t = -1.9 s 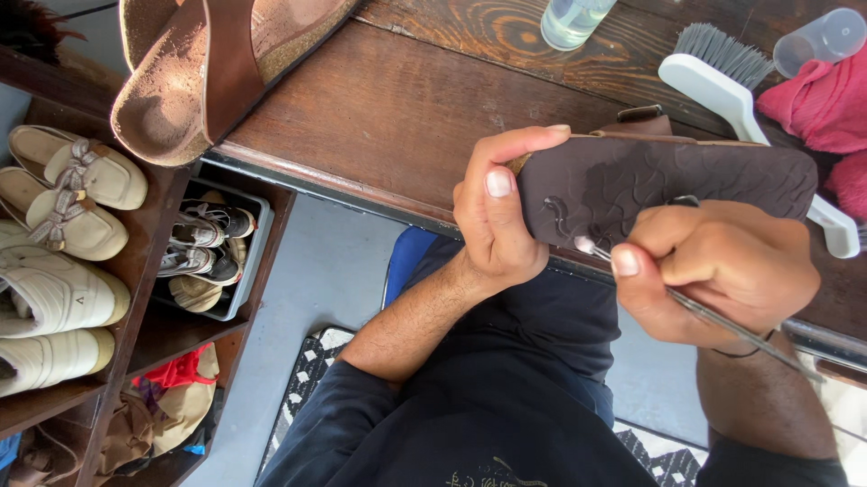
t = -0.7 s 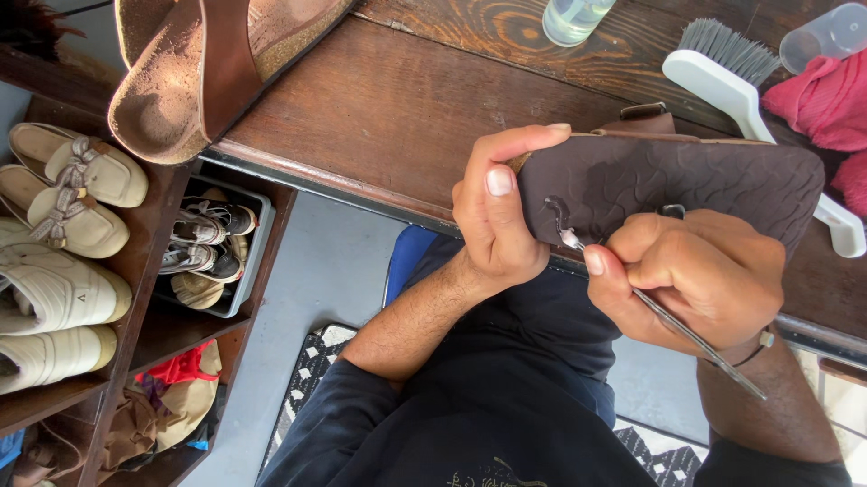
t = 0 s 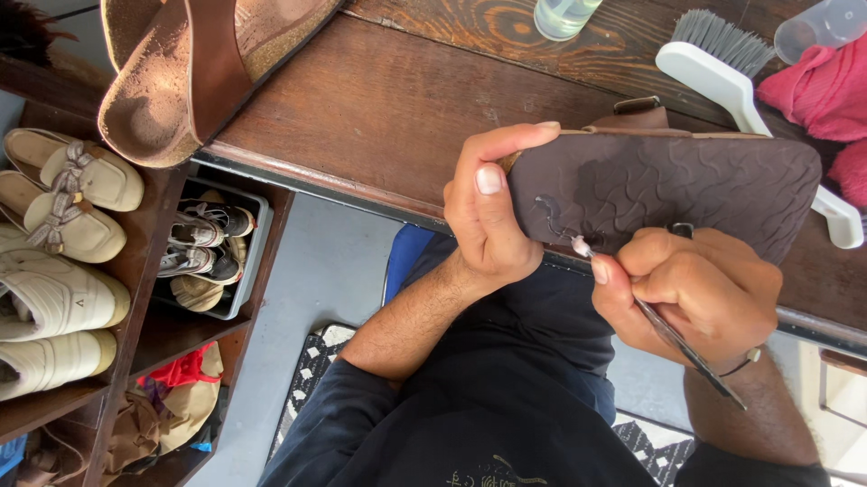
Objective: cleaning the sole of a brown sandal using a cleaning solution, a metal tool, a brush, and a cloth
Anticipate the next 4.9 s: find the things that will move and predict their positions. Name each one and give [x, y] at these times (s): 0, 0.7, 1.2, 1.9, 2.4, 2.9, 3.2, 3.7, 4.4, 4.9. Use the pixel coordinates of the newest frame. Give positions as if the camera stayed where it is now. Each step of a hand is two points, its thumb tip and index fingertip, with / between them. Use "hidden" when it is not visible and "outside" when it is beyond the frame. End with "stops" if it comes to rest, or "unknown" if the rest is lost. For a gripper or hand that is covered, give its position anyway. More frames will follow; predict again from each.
metal tweezers with cotton tip: [661, 325] [649, 303] [658, 297] [678, 305] [716, 335] [617, 326] [620, 314] [617, 320] [618, 320] [766, 290]
left hand: [486, 170]/[538, 129] [484, 169]/[535, 128] [485, 168]/[536, 128] [485, 166]/[536, 128] [484, 170]/[536, 129] [481, 171]/[532, 130] [477, 170]/[529, 130] [475, 172]/[528, 129] [477, 171]/[529, 128] [472, 145]/[538, 110]
right hand: [601, 252]/[660, 296] [580, 225]/[632, 267] [581, 226]/[631, 267] [589, 236]/[655, 275] [628, 260]/[689, 316] [610, 241]/[626, 291] [597, 239]/[625, 286] [581, 249]/[627, 295] [597, 250]/[634, 296] [654, 256]/[680, 239]

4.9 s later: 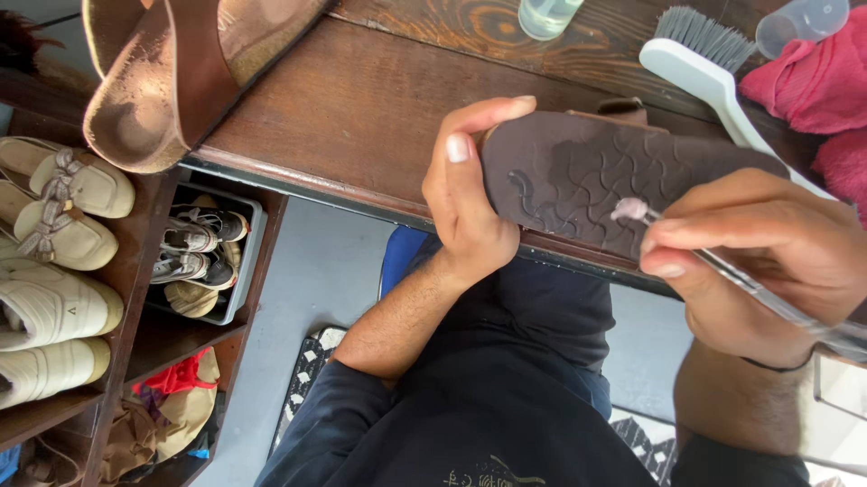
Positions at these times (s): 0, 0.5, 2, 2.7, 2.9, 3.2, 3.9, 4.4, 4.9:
brown thong sandal: [630, 183] [608, 189] [594, 202] [591, 214] [590, 213] [583, 202] [577, 207] [574, 201] [619, 204]
metal tweezers with cotton tip: [742, 280] [704, 254] [689, 161] [674, 139] [680, 135] [658, 150] [698, 145] [672, 146] [736, 213]
left hand: [454, 144]/[519, 109] [469, 141]/[542, 111] stops
right hand: [635, 250]/[660, 232] [579, 229]/[594, 225] [580, 205]/[665, 146] [565, 190]/[648, 125] [571, 192]/[655, 124] [557, 201]/[634, 136] [585, 169]/[675, 133] [570, 185]/[654, 131] [645, 209]/[719, 179]

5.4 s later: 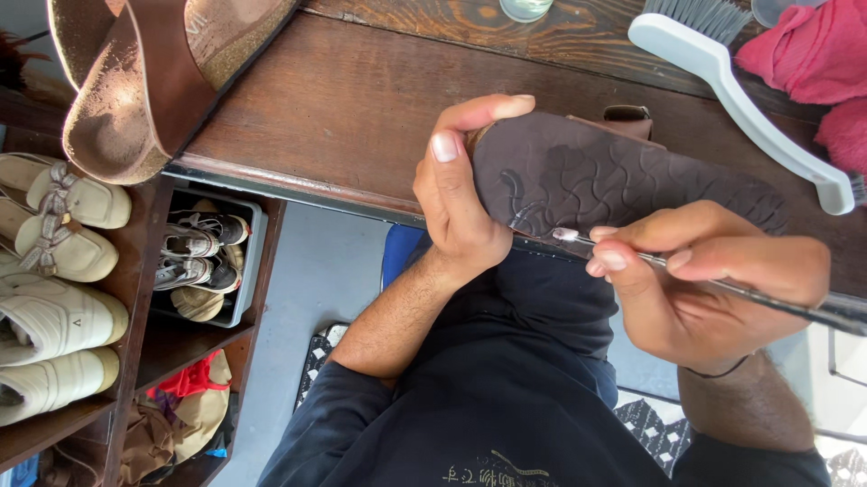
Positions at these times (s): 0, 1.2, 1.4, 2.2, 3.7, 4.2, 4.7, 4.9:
brown thong sandal: [623, 187] [567, 283] [573, 312] [566, 301] [559, 338] [586, 290] stops
metal tweezers with cotton tip: [718, 283] [736, 143] [651, 119] [705, 153] stops
white brush with grey bristles: [732, 97] [732, 97] [732, 97] [732, 97] [732, 97] [732, 97] [732, 97] [764, 103]
crumpled pink cloth: [816, 65] [816, 65] [816, 65] outside [737, 185] outside outside outside
left hand: [437, 142]/[515, 105] [529, 74]/[605, 133] [593, 90]/[645, 167] [619, 81]/[649, 147] [593, 148]/[582, 173] [622, 87]/[660, 157] [625, 88]/[661, 161] [615, 90]/[651, 159]
right hand: [600, 247]/[681, 268] [691, 165]/[730, 132] [638, 165]/[656, 120] outside [558, 275]/[565, 262] unknown

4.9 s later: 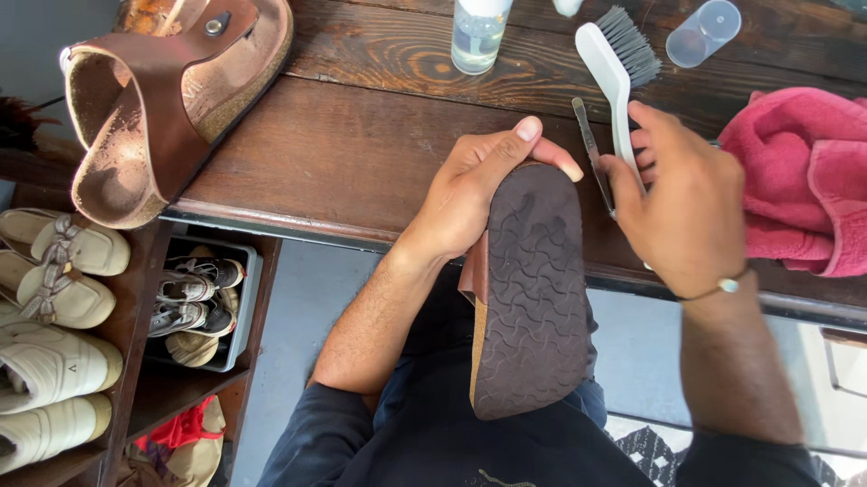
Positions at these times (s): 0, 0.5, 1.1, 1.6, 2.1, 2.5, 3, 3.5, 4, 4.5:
brown thong sandal: [530, 291] [521, 285] [528, 298] [527, 292] [537, 299] [541, 304] [519, 291] [703, 266] [544, 156] [553, 221]
white brush with grey bristles: [622, 124] [589, 308] [668, 125] [571, 277] [667, 178] [798, 87] [695, 177] [717, 216] stops
left hand: [532, 122]/[574, 176] [526, 114]/[557, 177] [516, 115]/[567, 170] [514, 115]/[562, 172] [519, 118]/[566, 168] [520, 128]/[554, 171] [421, 152]/[451, 149] [450, 198]/[480, 194] [457, 178]/[562, 207] [487, 229]/[504, 204]
right hand: [623, 146]/[634, 103] [602, 288]/[601, 243] [622, 182]/[640, 159] [593, 260]/[590, 236] [648, 175]/[631, 189] [731, 72]/[752, 55] [688, 163]/[675, 133] [670, 182]/[670, 156] [635, 243]/[643, 135] [650, 228]/[630, 196]

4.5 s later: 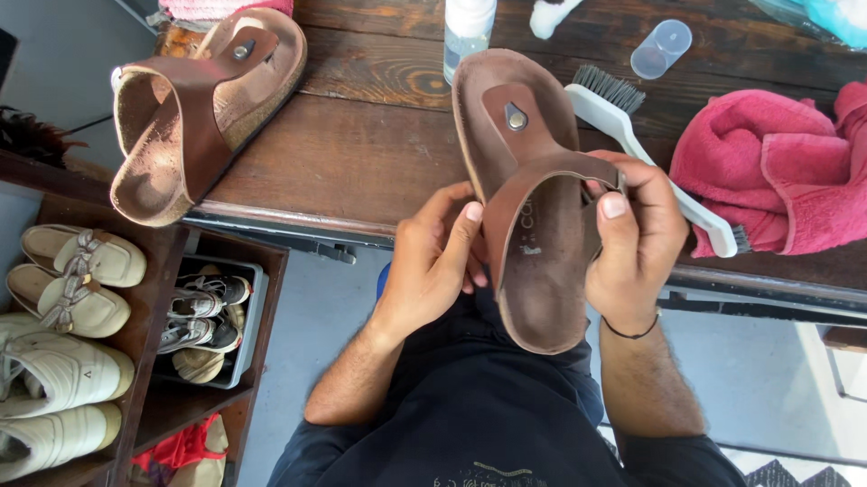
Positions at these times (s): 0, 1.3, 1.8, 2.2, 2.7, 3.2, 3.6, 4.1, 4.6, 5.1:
brown thong sandal: [531, 200] [528, 177] [527, 176] [527, 178] [527, 188] [536, 172] [522, 169] [519, 166] [522, 171] [523, 175]
metal tweezers with cotton tip: hidden [606, 133] [632, 127] stops
white brush with grey bristles: [643, 160] [652, 137] [675, 140] stops
clear foam pump bottle: [467, 30] [467, 30] [461, 28] [456, 26] [449, 24] stops
left hand: [475, 210]/[490, 192] [529, 163]/[531, 119] unknown
right hand: [608, 195]/[594, 175] [625, 156]/[626, 155] [626, 183]/[593, 162] [619, 177]/[581, 176] [552, 199]/[562, 147] [557, 201]/[587, 142] [473, 352]/[513, 223] [462, 297]/[511, 273] [474, 298]/[485, 265] [483, 304]/[510, 265]

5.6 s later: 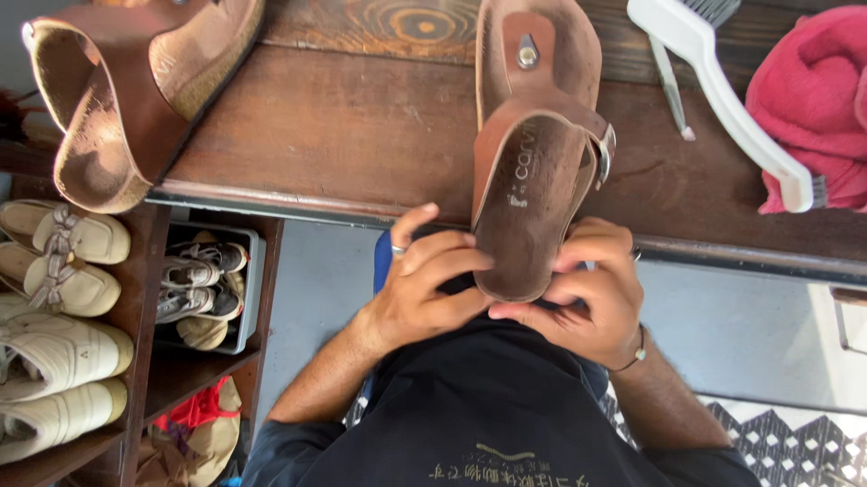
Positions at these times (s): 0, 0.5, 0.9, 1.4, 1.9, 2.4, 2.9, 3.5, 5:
brown thong sandal: [535, 149] [533, 144] [535, 148] [539, 159] [541, 156] [524, 129] [548, 50] [580, 12] outside
white brush with grey bristles: [721, 97] [721, 97] [721, 97] [721, 97] [721, 97] [728, 35] outside [664, 90] hidden
left hand: [496, 310]/[486, 292] [493, 199]/[463, 123] [502, 195]/[472, 128] [507, 189]/[486, 127] [507, 186]/[483, 109] [486, 143]/[470, 44] [476, 89]/outside [507, 40]/outside outside
right hand: [500, 319]/[553, 296] [558, 193]/[587, 209] [586, 187]/[590, 226] [554, 205]/[589, 216] [556, 213]/[591, 214] [736, 63]/[768, 32] [637, 35]/[659, 43] outside outside

